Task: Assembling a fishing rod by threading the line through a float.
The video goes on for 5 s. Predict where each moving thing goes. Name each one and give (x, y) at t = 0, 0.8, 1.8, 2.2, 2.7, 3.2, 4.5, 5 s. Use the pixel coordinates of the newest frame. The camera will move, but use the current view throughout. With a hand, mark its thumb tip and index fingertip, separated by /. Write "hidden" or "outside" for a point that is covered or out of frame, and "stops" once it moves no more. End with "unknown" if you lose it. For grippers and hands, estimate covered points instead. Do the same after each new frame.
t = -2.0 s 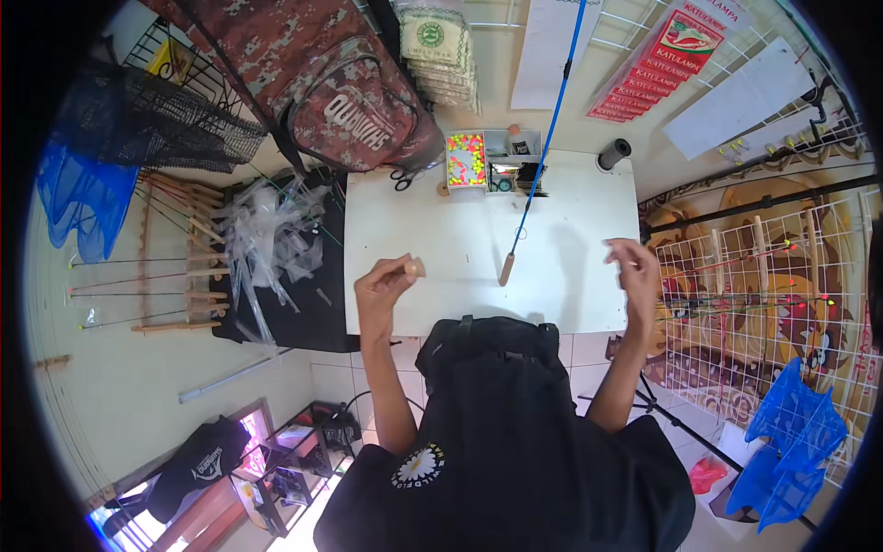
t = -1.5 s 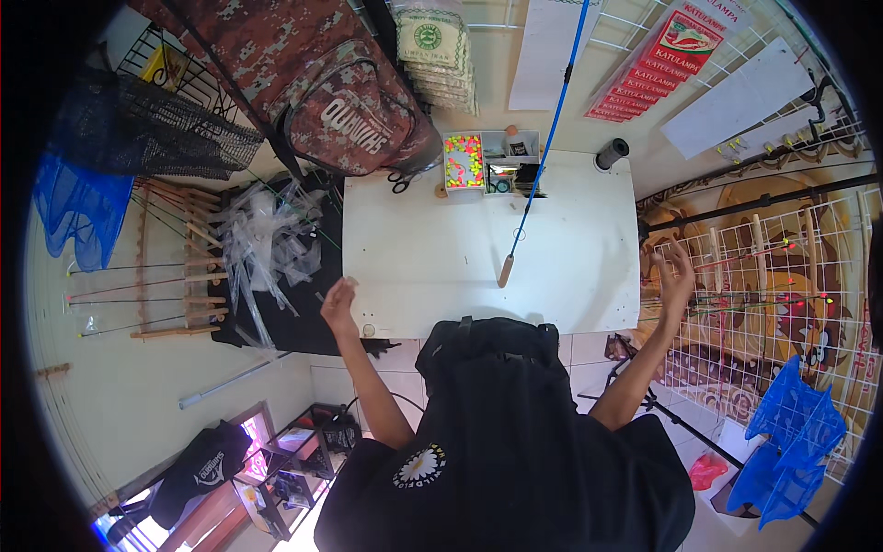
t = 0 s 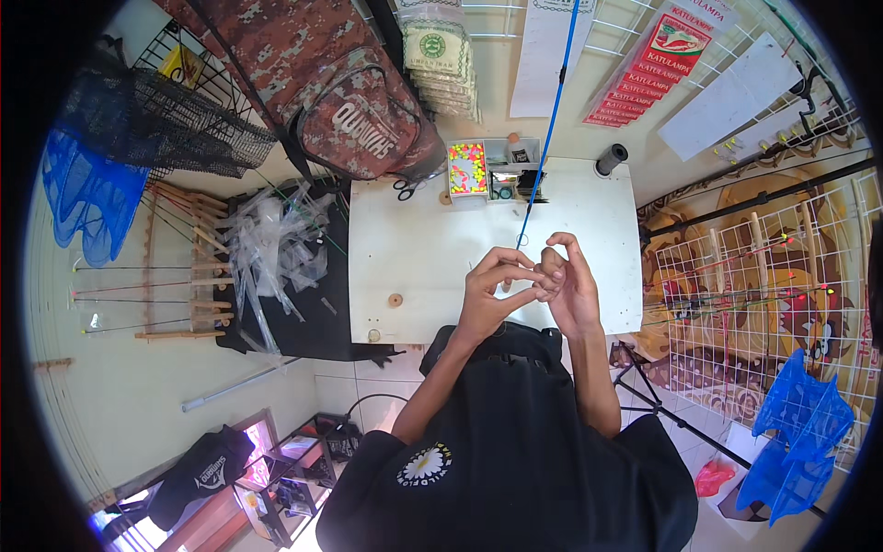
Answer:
blue fishing rod with wooden handle: (552, 124) (552, 124) (552, 124) (552, 124) (552, 124) (552, 124) (580, 82) (558, 75)
left hand: (537, 293)/(538, 278) (526, 268)/(522, 261) (520, 221)/(518, 216) (522, 222)/(520, 216) (526, 221)/(522, 217) (530, 217)/(529, 206) (526, 198)/(527, 191) (557, 160)/(559, 153)
right hand: (576, 241)/(549, 243) (537, 261)/(523, 273) (550, 247)/(549, 241) (555, 243)/(554, 237) (559, 242)/(559, 235) (554, 241)/(555, 231) (533, 209)/(531, 195) (557, 196)/(556, 179)

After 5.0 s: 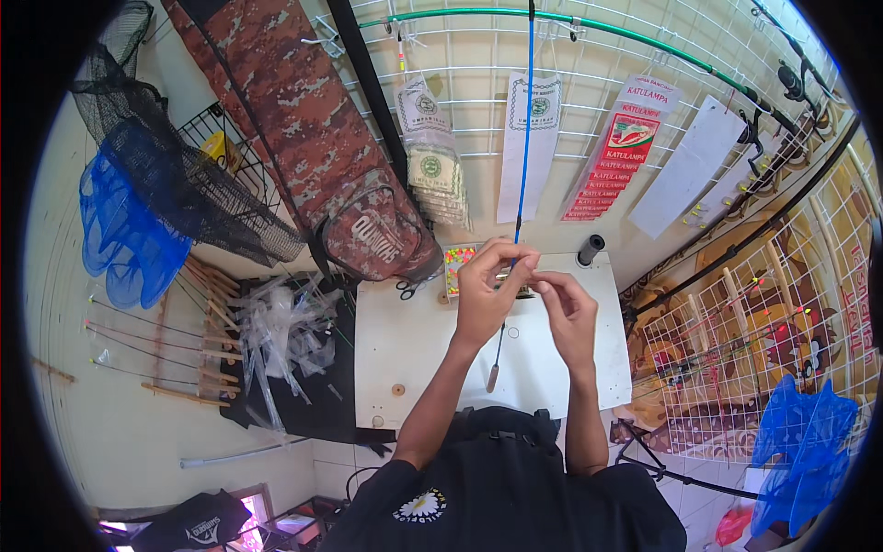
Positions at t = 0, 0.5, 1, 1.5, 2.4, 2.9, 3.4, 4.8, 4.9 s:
blue fishing rod with wooden handle: (521, 200) (519, 209) (528, 214) (546, 220) (549, 213) (547, 210) (545, 208) (562, 191) (564, 193)
left hand: (530, 262)/(532, 256) (527, 266)/(531, 263) (528, 278)/(528, 267) (538, 286)/(534, 267) (533, 285)/(534, 263) (530, 287)/(532, 264) (528, 284)/(529, 262) (537, 256)/(535, 246) (544, 256)/(543, 246)
right hand: (534, 291)/(533, 277) (537, 279)/(547, 264) (554, 270)/(556, 263) (549, 280)/(554, 269) (544, 281)/(547, 274) (547, 278)/(547, 271) (542, 275)/(544, 268) (539, 268)/(543, 254) (543, 269)/(547, 254)

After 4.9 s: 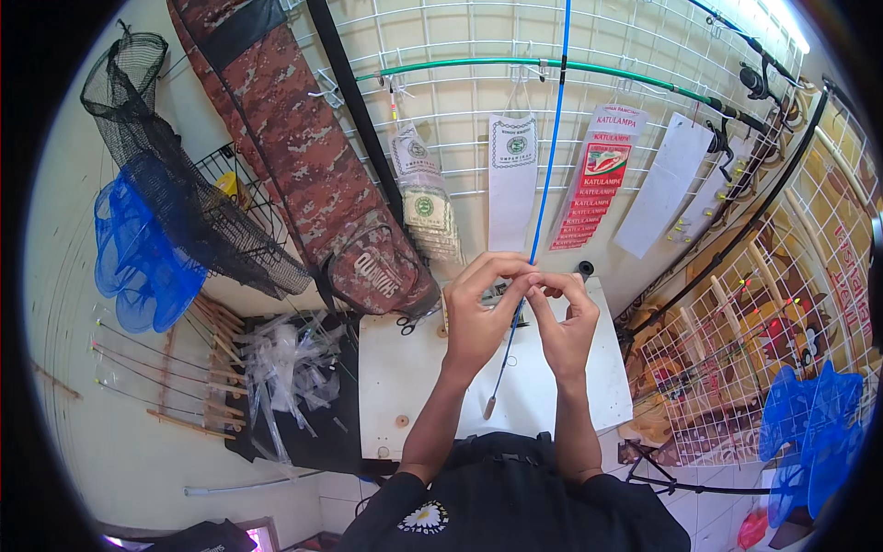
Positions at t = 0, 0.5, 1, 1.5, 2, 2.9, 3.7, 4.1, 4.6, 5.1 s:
blue fishing rod with wooden handle: (541, 221) (544, 228) (545, 228) (552, 235) (587, 259) (625, 282) (605, 308) (581, 308) (562, 310) (534, 322)
left hand: (528, 279)/(526, 270) (525, 280)/(515, 264) (534, 286)/(520, 270) (543, 291)/(530, 277) (549, 312)/(547, 278) (553, 365)/(556, 353) (517, 366)/(516, 361) (493, 370)/(492, 359) (456, 373)/(453, 370) (425, 389)/(422, 385)
right hand: (528, 291)/(531, 277) (528, 290)/(532, 279) (532, 295)/(541, 283) (540, 300)/(545, 289) (574, 295)/(576, 292) (613, 297)/(614, 301) (632, 289)/(632, 290) (624, 285)/(621, 288) (602, 289)/(600, 294) (555, 311)/(554, 316)

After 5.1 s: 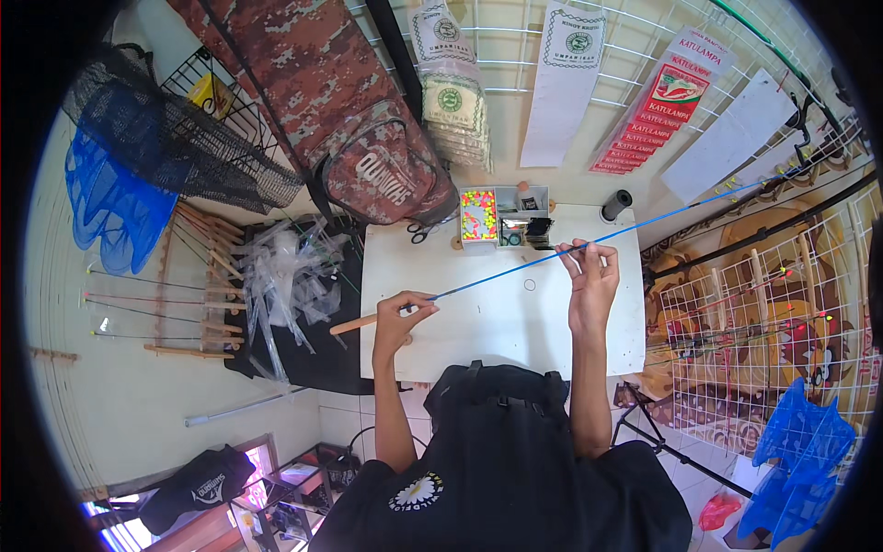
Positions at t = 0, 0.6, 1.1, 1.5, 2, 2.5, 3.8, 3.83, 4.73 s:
blue fishing rod with wooden handle: (566, 253) (575, 255) (582, 258) (589, 271) (625, 273) (632, 266) (638, 255) stops
left hand: (434, 311)/(430, 306) (423, 319)/(419, 314) (417, 307)/(412, 301) (560, 280)/(563, 258) (595, 287)/(599, 275) (591, 283)/(595, 273) (577, 278)/(579, 266) stops
right hand: (593, 246)/(590, 250) (602, 248)/(598, 253) (610, 251)/(607, 257) (610, 268)/(606, 272) (630, 280)/(625, 281) (641, 270)/(637, 265) (641, 266)/(643, 261) stops

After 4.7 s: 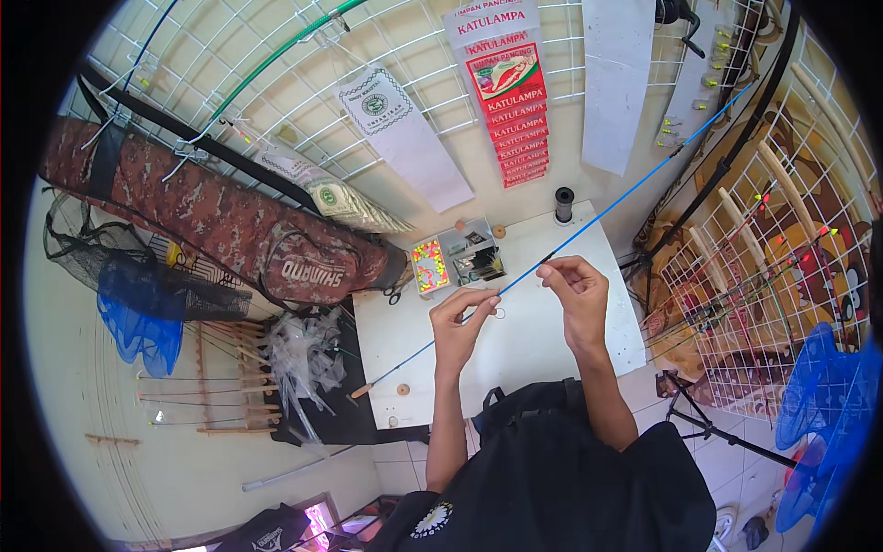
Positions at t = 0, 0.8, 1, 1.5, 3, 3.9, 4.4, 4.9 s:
blue fishing rod with wooden handle: (546, 258) (546, 255) (546, 255) (547, 257) (554, 263) (581, 280) (588, 304) (593, 316)
left hand: (494, 302)/(494, 291) (493, 301)/(492, 288) (493, 302)/(493, 289) (494, 302)/(493, 289) (500, 309)/(501, 296) (526, 319)/(527, 310) (532, 342)/(533, 330) (532, 343)/(533, 336)
right hand: (543, 272)/(545, 267) (540, 268)/(542, 264) (540, 268)/(543, 263) (544, 267)/(545, 261) (554, 270)/(559, 265) (627, 254)/(625, 254) (662, 261)/(659, 260) (714, 261)/(711, 258)

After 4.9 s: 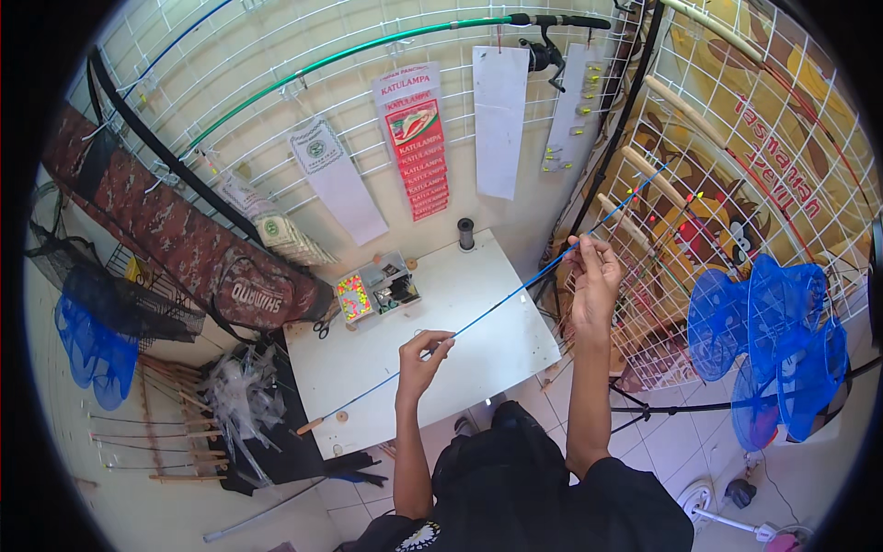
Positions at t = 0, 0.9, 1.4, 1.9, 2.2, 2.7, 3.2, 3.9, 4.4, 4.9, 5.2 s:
blue fishing rod with wooden handle: (497, 306) (524, 246) (525, 240) (525, 242) (526, 244) (527, 244) (523, 245) (521, 250) (518, 249) (519, 250) (529, 248)
left hand: (451, 343)/(451, 337) (546, 233)/(545, 228) (541, 226)/(542, 221) (540, 232)/(539, 226) (540, 234)/(539, 228) (537, 238)/(536, 232) (534, 241)/(534, 233) (536, 238)/(537, 225) (534, 237)/(533, 226) (536, 238)/(535, 231) (537, 242)/(535, 236)
right hand: (588, 242)/(586, 241) (563, 216)/(562, 217) (557, 213)/(559, 213) (556, 218)/(559, 217) (556, 220)/(559, 219) (560, 220)/(563, 218) (559, 219)/(558, 214) (558, 210)/(553, 211) (565, 206)/(560, 204) (583, 187)/(577, 185) (603, 170)/(598, 169)

